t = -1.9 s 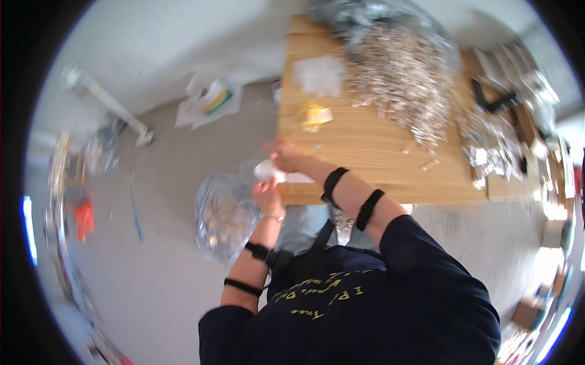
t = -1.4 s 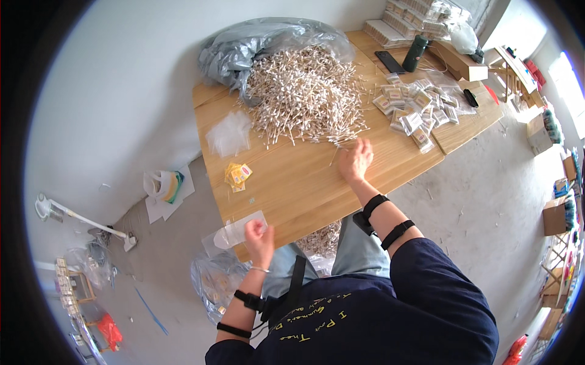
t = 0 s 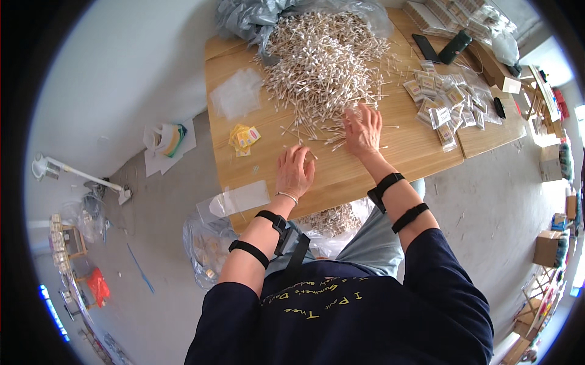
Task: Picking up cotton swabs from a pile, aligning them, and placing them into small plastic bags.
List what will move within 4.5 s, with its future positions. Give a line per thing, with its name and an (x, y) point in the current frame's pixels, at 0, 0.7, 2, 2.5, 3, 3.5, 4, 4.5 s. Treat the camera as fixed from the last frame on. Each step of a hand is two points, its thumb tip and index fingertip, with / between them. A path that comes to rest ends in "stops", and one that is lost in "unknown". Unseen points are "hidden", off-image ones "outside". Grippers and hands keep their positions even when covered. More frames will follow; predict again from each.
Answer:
bunch of cotton swabs: (331, 135) (303, 151) (299, 157) (301, 161) (307, 169) (305, 163) (297, 162) (306, 166)
left hand: (310, 162)/(307, 149) (293, 155)/(293, 144) (298, 164)/(292, 147) (298, 166)/(296, 156) (307, 174)/(307, 163) (302, 167)/(299, 155) (303, 166)/(295, 148) (308, 172)/(304, 159)
right hand: (346, 124)/(345, 111) (317, 159)/(320, 149) (338, 150)/(332, 137) (334, 153)/(332, 137) (333, 151)/(332, 147) (317, 147)/(313, 136) (304, 155)/(298, 148) (327, 146)/(326, 142)

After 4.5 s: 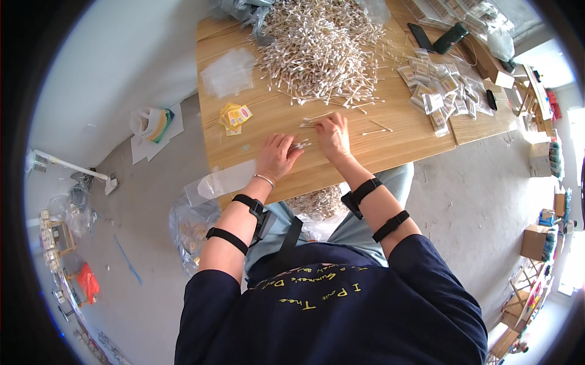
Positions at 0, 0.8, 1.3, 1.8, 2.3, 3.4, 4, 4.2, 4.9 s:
bunch of cotton swabs: (299, 145) (298, 133) (302, 145) (298, 142) (281, 149) (296, 145) (291, 148) (285, 151) (280, 155)
left hand: (301, 152)/(297, 138) (300, 143)/(289, 116) (303, 160)/(293, 137) (297, 146)/(282, 124) (269, 138)/(265, 125) (298, 151)/(285, 137) (273, 142)/(270, 129) (267, 143)/(269, 130) (254, 146)/(261, 131)
right hand: (321, 126)/(320, 122) (322, 131)/(320, 123) (322, 129)/(320, 123) (318, 132)/(317, 121) (280, 162)/(284, 131) (311, 131)/(304, 127) (305, 136)/(303, 122) (296, 140)/(296, 124) (277, 179)/(281, 144)

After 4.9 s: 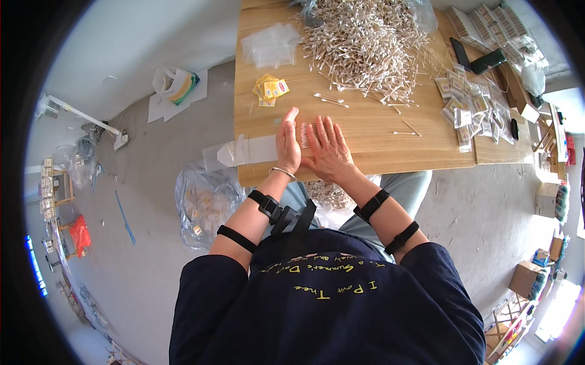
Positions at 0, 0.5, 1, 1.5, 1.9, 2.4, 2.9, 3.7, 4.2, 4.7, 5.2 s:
bunch of cotton swabs: (308, 136) (311, 134) (312, 134) (310, 135) (310, 134) (312, 131) (312, 132) (301, 136) (277, 144) (270, 144) (272, 145)
left hand: (285, 121)/(293, 109) (292, 122)/(298, 110) (284, 122)/(293, 109) (280, 122)/(291, 109) (282, 122)/(290, 108) (311, 139)/(307, 113) (314, 137)/(305, 114) unknown
right hand: (300, 159)/(311, 125) (321, 124)/(325, 107) (324, 120)/(323, 108) (343, 116)/(339, 104) (322, 146)/(323, 133) (317, 157)/(319, 153) (339, 142)/(339, 132) (301, 149)/(311, 120) (273, 160)/(285, 130) (267, 159)/(279, 129) (266, 161)/(279, 126)

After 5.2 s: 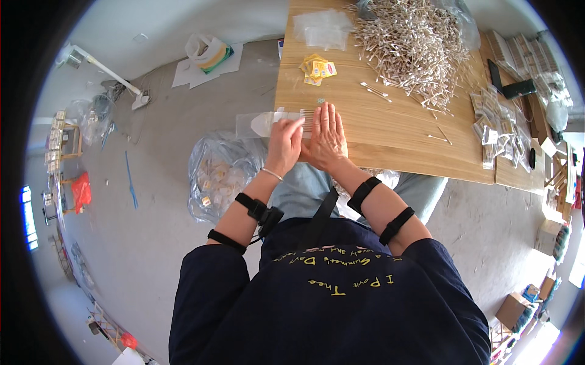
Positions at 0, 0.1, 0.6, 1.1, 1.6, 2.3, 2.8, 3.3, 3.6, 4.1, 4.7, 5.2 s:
small clear plastic bag: (251, 125) (251, 125) (251, 125) (251, 125) (251, 125) (251, 125) (251, 125) (251, 125) (251, 125) (251, 125) (251, 125) (264, 125)
bunch of cotton swabs: (309, 123) (309, 122) (309, 120) (309, 118) (309, 117) (310, 117) (312, 118) (308, 124) (305, 124) (301, 127) (296, 124) (290, 124)
left hand: (302, 129)/(302, 117) (306, 142)/(304, 129) (313, 150)/(307, 130) (313, 148)/(306, 125) (310, 142)/(306, 122) (308, 135)/(306, 116) (306, 130)/(305, 109) (303, 118)/(298, 101) (291, 106)/(296, 96) (286, 111)/(291, 101) (283, 110)/(290, 99) (266, 134)/(269, 107)

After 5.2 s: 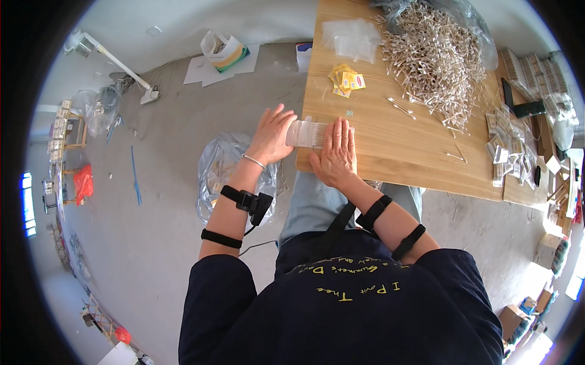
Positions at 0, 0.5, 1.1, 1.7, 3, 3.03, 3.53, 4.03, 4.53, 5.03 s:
bunch of cotton swabs: (314, 134) (306, 135) (286, 134) (288, 138) (296, 133) (295, 135) (296, 134) (296, 133) (288, 133) (288, 133)
yellow label card: (354, 81) (354, 81) (354, 81) (354, 81) (362, 88) (361, 90) (313, 134) (300, 132) (289, 133) (289, 133)
bunch of cotton swabs: hidden hidden hidden hidden hidden hidden hidden hidden (390, 103) (393, 139)
left hand: (289, 143)/(293, 114) (296, 145)/(299, 118) (280, 125)/(273, 120) (291, 120)/(293, 128) (289, 121)/(290, 129) (288, 121)/(289, 129) (291, 119)/(292, 125) (292, 118)/(294, 124) (270, 113)/(265, 112) (383, 141)/(387, 133)
right hand: (313, 153)/(334, 123) (302, 153)/(320, 124) (286, 152)/(307, 119) (288, 156)/(302, 120) (369, 86)/(372, 88) (367, 88)/(370, 91) (316, 131)/(320, 135) (301, 132)/(307, 136) (394, 111)/(398, 104) (406, 145)/(410, 132)

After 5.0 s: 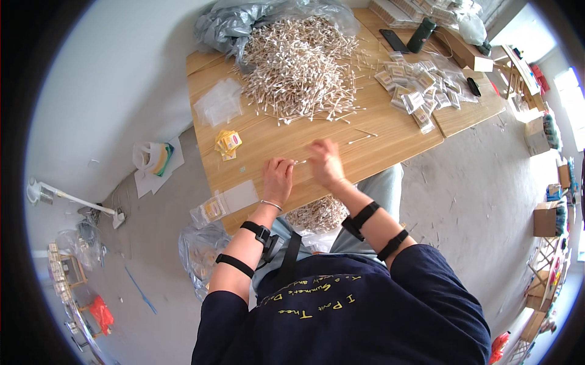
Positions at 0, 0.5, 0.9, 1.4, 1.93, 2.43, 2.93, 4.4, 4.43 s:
left hand: (290, 169)/(289, 161) (299, 172)/(298, 160) (300, 172)/(299, 160) (300, 172)/(297, 162) (268, 153)/(268, 147) (301, 171)/(286, 150) (300, 174)/(290, 157) (313, 186)/(296, 151) (316, 188)/(297, 153)
right hand: (313, 159)/(309, 146) (314, 148)/(312, 145) (336, 125)/(340, 117) (299, 156)/(298, 151) (307, 150)/(308, 143) (303, 151)/(304, 147) (302, 140)/(293, 135) (310, 150)/(311, 137) (310, 150)/(311, 137)

